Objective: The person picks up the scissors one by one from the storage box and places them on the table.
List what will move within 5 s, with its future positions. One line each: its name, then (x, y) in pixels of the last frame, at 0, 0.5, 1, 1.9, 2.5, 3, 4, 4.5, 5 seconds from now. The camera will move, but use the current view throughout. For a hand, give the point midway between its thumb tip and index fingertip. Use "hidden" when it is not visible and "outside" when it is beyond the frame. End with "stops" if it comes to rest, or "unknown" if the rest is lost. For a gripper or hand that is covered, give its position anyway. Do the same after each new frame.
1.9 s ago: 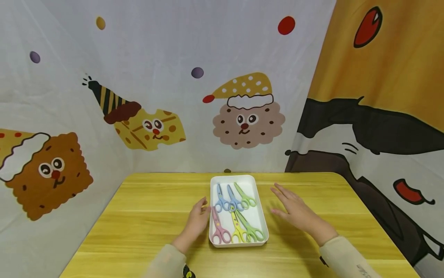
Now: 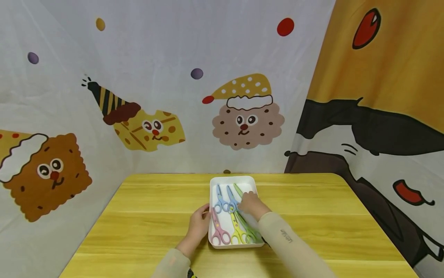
light green scissors: (241, 193) (240, 194) (239, 195) (238, 194) (240, 192) (249, 187) (269, 187) (273, 189) (275, 192)
right hand: (243, 204) (244, 207) (242, 204) (240, 202) (242, 199) (250, 193) (272, 192) (275, 194) (278, 197)

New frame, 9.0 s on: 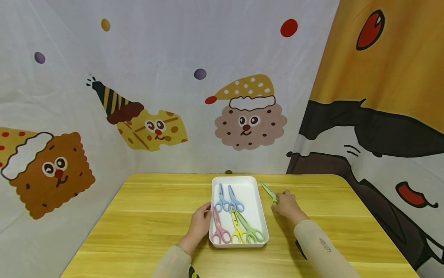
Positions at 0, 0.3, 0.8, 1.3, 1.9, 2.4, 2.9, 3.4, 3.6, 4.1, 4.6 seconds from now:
right hand: (276, 202) (276, 198) (268, 188) (257, 188) (245, 190) (237, 193) (234, 196) (233, 198) (233, 200) (234, 204) (233, 206)

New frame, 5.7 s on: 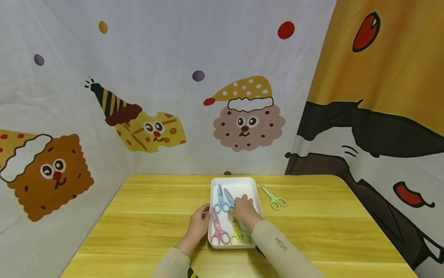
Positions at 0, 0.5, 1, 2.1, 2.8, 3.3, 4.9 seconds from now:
blue scissors: (231, 201) (232, 201) (235, 198) (242, 194) (249, 191) (255, 190) (269, 191)
right hand: (233, 210) (234, 210) (237, 205) (244, 200) (251, 197) (257, 195) (272, 196)

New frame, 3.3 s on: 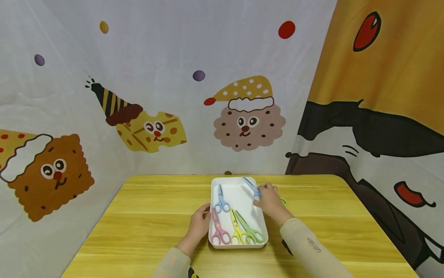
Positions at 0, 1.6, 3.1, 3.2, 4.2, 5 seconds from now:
blue scissors: (255, 190) (270, 191) (283, 192) (283, 192) (291, 193) (293, 194)
right hand: (257, 195) (272, 196) (285, 197) (286, 198) (294, 200) (298, 200)

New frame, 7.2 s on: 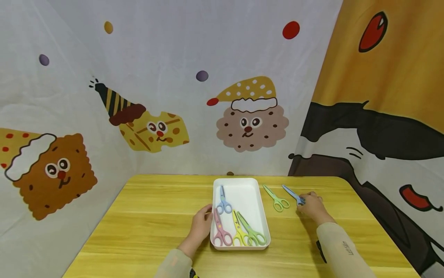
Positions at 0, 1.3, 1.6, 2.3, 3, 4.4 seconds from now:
right hand: (301, 204) (301, 203) (299, 200) (275, 192) (253, 196) (229, 199)

